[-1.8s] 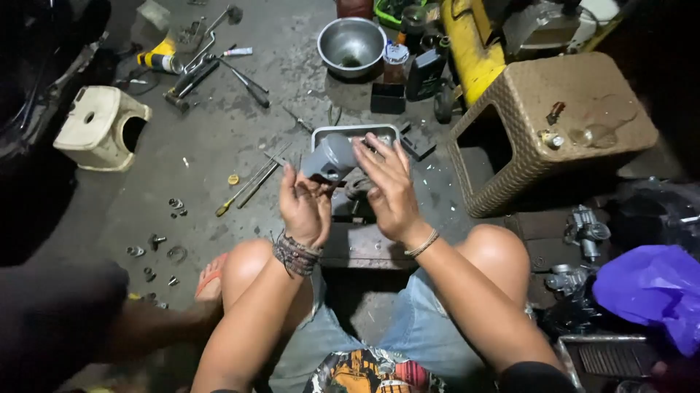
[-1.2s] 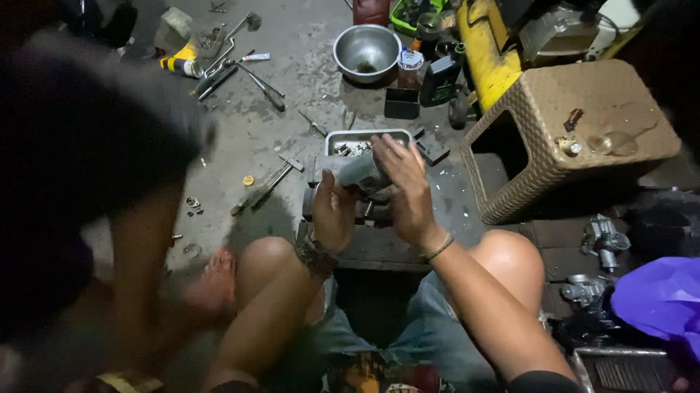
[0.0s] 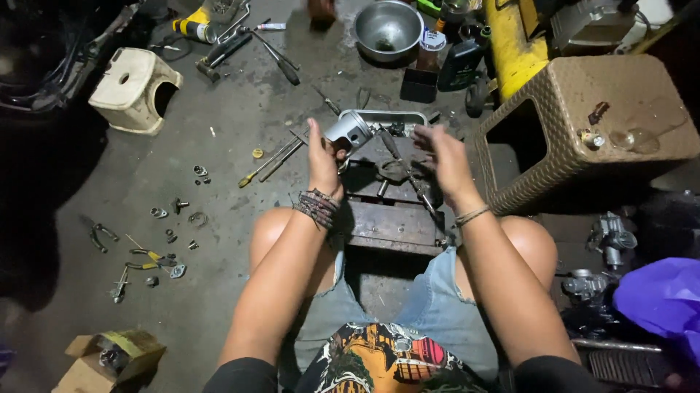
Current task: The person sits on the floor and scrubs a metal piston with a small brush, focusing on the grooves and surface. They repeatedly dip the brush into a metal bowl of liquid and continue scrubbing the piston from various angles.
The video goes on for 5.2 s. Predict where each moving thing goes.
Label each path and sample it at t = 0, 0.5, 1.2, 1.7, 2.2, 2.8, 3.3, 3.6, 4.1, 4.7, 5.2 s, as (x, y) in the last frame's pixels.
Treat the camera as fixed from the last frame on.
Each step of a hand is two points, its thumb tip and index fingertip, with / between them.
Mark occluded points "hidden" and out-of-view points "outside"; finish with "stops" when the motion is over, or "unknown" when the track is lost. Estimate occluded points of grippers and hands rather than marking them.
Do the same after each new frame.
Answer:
silver metal piston: (348, 132) (324, 126) (334, 129) (338, 128) (345, 126) (350, 129) (354, 131) (355, 131) (358, 134) stops
gray abrasive scrubbing cloth: (394, 170) (385, 172) (391, 163) (410, 177) (410, 158) (406, 153) (403, 157) (405, 161) (398, 182) (397, 158) (417, 153)
slim metal tool with dark handle: (411, 179) (398, 153) (401, 213) stops
left hand: (307, 117)/(334, 121) (282, 112)/(318, 122) (291, 116)/(323, 131) (291, 117)/(327, 132) (294, 128)/(333, 134) (302, 124)/(339, 129) (307, 128)/(343, 134) (308, 123)/(347, 127) (311, 127)/(350, 130) (316, 124)/(351, 129) (321, 128)/(343, 124)
right hand: (442, 122)/(418, 125) (394, 180)/(393, 166) (400, 154)/(403, 129) (408, 153)/(409, 133) (409, 158)/(411, 128) (403, 165)/(406, 128) (410, 154)/(404, 129) (413, 143)/(410, 153) (402, 157)/(393, 147) (395, 160)/(392, 143) (401, 155)/(411, 144)

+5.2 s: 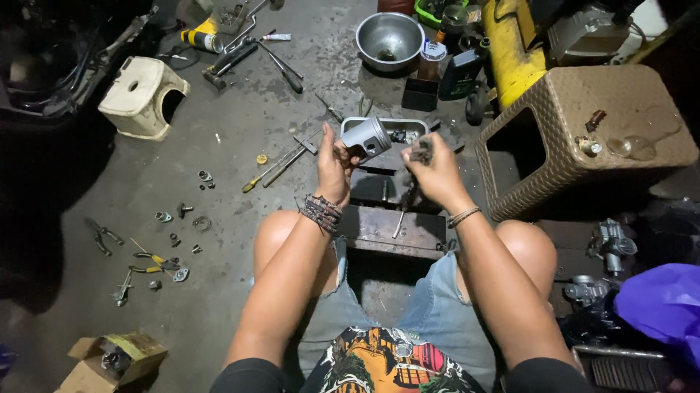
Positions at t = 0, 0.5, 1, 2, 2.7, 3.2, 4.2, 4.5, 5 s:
silver metal piston: (366, 140) (367, 141) (368, 140) (382, 136) (388, 139) stops
gray abrasive scrubbing cloth: (420, 154) (419, 155) (413, 153) (409, 153) (402, 157) (408, 156) (397, 159) (393, 162) (413, 150)
left hand: (327, 131)/(348, 128) (324, 129)/(359, 132) (324, 128)/(361, 133) (350, 144)/(375, 153) (374, 159)/(395, 152) (369, 156)/(401, 146) (373, 160)/(399, 137) (380, 163)/(401, 139) (373, 163)/(395, 135)
right hand: (404, 157)/(414, 147) (418, 143)/(408, 170) (403, 157)/(407, 159) (404, 152)/(404, 142) (397, 151)/(393, 147) (402, 150)/(400, 145) (393, 155)/(391, 150) (385, 160)/(386, 153) (404, 142)/(405, 136)

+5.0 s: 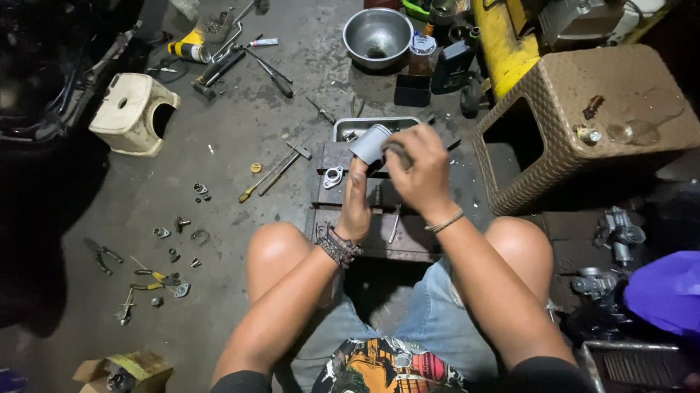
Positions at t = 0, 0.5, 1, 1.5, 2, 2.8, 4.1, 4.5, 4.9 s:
gray abrasive scrubbing cloth: (397, 154) (394, 155) (377, 166) (403, 147) (391, 165) (411, 150) (401, 153) (378, 169) (383, 168)
left hand: (355, 172)/(377, 140) (361, 172)/(376, 140) (369, 167)/(364, 142) (372, 185)/(378, 142) (379, 181)/(377, 141) (342, 171)/(368, 134) (371, 192)/(373, 143) (378, 191)/(374, 147) (369, 188)/(374, 144)
right hand: (388, 147)/(387, 140) (386, 151)/(386, 144) (369, 163)/(367, 157) (396, 145)/(394, 138) (379, 157)/(378, 150) (402, 145)/(402, 138) (394, 143)/(392, 141) (371, 158)/(371, 156) (369, 161)/(371, 157)

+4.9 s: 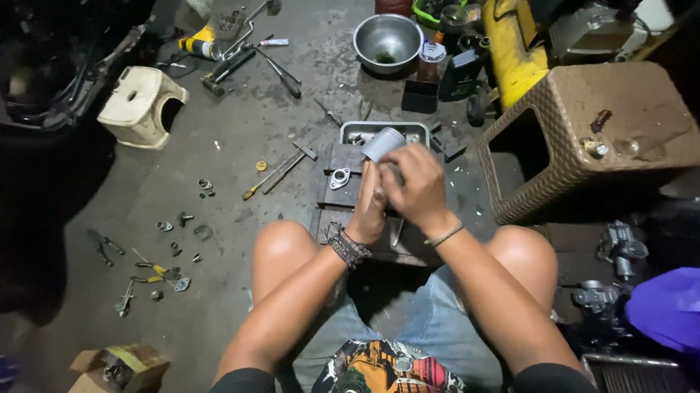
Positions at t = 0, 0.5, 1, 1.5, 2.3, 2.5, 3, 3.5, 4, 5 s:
gray abrasive scrubbing cloth: (393, 171) (415, 153) (390, 176) (399, 168) (416, 153) (392, 173) (419, 153) (401, 165) (401, 169) (397, 172)
right hand: (380, 164)/(381, 161) (404, 145)/(404, 142) (378, 168)/(378, 166) (387, 159)/(387, 156) (406, 144)/(408, 141) (379, 165)/(382, 163) (409, 143)/(410, 141) (390, 155)/(391, 154) (389, 160)/(391, 156) (384, 162)/(385, 159)

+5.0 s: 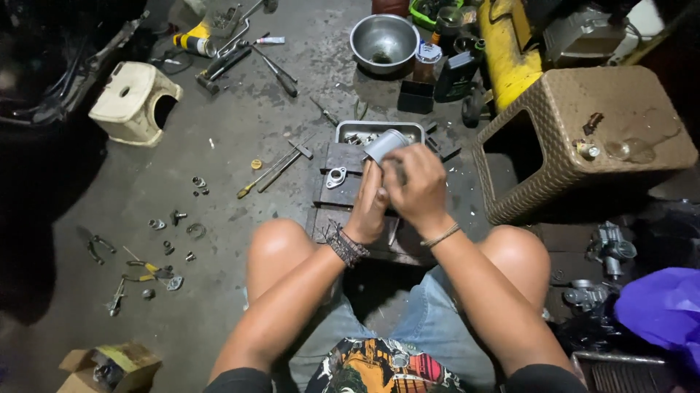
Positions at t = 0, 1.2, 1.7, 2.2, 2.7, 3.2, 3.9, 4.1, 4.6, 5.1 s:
gray abrasive scrubbing cloth: (397, 170) (404, 164) (392, 169) (414, 154) (414, 153) (401, 164) (418, 149) (394, 171) (404, 160) (434, 141)
left hand: (385, 191)/(388, 145) (389, 193)/(396, 143) (384, 189)/(385, 152) (386, 193)/(391, 147) (387, 197)/(391, 146) (397, 200)/(393, 146) (390, 199)/(390, 149) (395, 192)/(386, 156) (389, 198)/(393, 149) (382, 201)/(386, 143)
right hand: (384, 160)/(385, 157) (393, 156)/(395, 154) (381, 163)/(385, 158) (404, 146)/(407, 144) (405, 144)/(405, 142) (390, 156)/(390, 154) (410, 140)/(411, 138) (384, 161)/(385, 158) (393, 152)/(397, 149) (425, 133)/(425, 130)

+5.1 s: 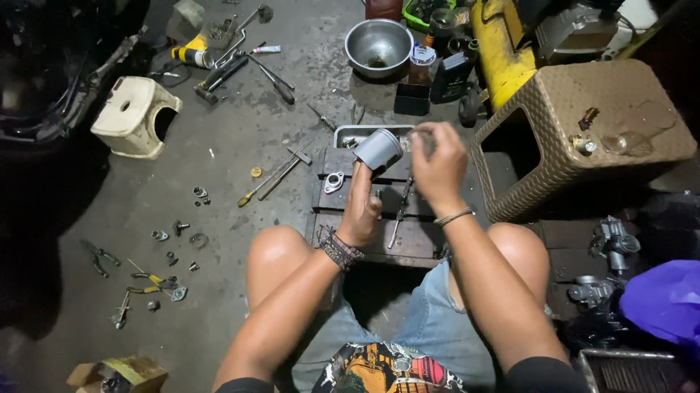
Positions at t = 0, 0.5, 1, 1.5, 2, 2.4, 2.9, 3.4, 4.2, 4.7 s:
silver metal piston: (378, 151) (375, 150) (379, 152) (378, 153) (378, 152) (366, 145) (219, 174) (165, 195) (336, 166) (329, 161)
gray abrasive scrubbing cloth: (425, 142) (400, 162) (386, 174) (404, 160) (410, 153) (425, 143) (372, 174) (299, 196) (441, 138) (412, 153)
left hand: (375, 204)/(378, 147) (380, 194)/(383, 145) (384, 195)/(385, 153) (384, 203)/(385, 151) (386, 201)/(387, 151) (379, 192)/(367, 144) (200, 175)/(231, 160) (158, 197)/(193, 184) (331, 159)/(347, 159) (319, 156)/(344, 166)
right hand: (417, 135)/(416, 132) (392, 153)/(390, 151) (373, 166)/(374, 164) (392, 152)/(392, 151) (401, 145)/(401, 143) (416, 135)/(415, 132) (365, 165)/(364, 165) (291, 197)/(291, 194) (441, 139)/(445, 127) (408, 155)/(411, 142)

